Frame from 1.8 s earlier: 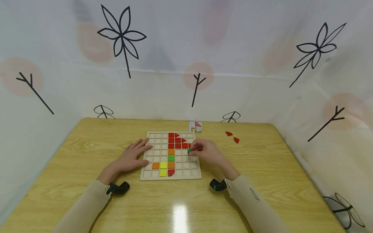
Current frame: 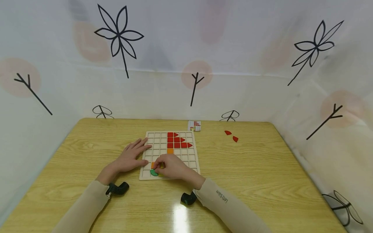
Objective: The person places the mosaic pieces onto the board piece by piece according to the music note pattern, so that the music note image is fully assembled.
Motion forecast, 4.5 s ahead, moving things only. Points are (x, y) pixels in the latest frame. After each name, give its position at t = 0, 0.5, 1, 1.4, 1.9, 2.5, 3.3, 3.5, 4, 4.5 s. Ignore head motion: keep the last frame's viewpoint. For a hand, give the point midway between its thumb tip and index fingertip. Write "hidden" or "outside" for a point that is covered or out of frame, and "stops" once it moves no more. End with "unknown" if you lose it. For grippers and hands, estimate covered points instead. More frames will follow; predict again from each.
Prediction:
red quarter-circle mosaic piece: (235, 138) (235, 138) (235, 138) (235, 138) (235, 138) (235, 138) (239, 139) (235, 141) (217, 141) (184, 146)
right hand: (159, 172) (158, 174) (159, 170) (182, 153) (235, 137) (241, 139) (243, 139) (242, 141) (222, 141) (190, 146)

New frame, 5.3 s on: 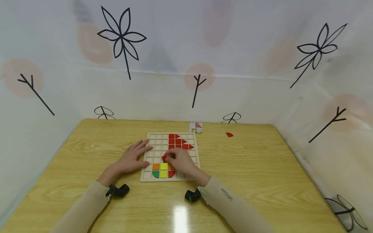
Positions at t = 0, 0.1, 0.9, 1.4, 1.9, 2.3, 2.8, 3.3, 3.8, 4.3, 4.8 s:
red quarter-circle mosaic piece: (230, 135) (230, 135) (230, 135) (230, 135) (230, 135) (230, 135) (229, 135) (228, 136) (201, 141) (169, 156) (158, 160)
right hand: (170, 158) (169, 159) (169, 160) (169, 159) (192, 145) (228, 134) (234, 136) (233, 136) (205, 142) (172, 158) (161, 162)

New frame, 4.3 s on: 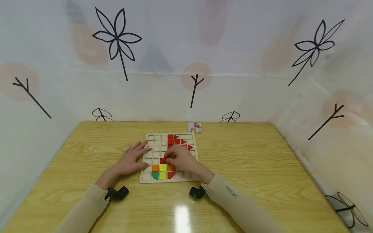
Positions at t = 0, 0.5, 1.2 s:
red quarter-circle mosaic piece: (167, 157) (156, 161) hidden
right hand: (170, 159) (160, 163) unknown

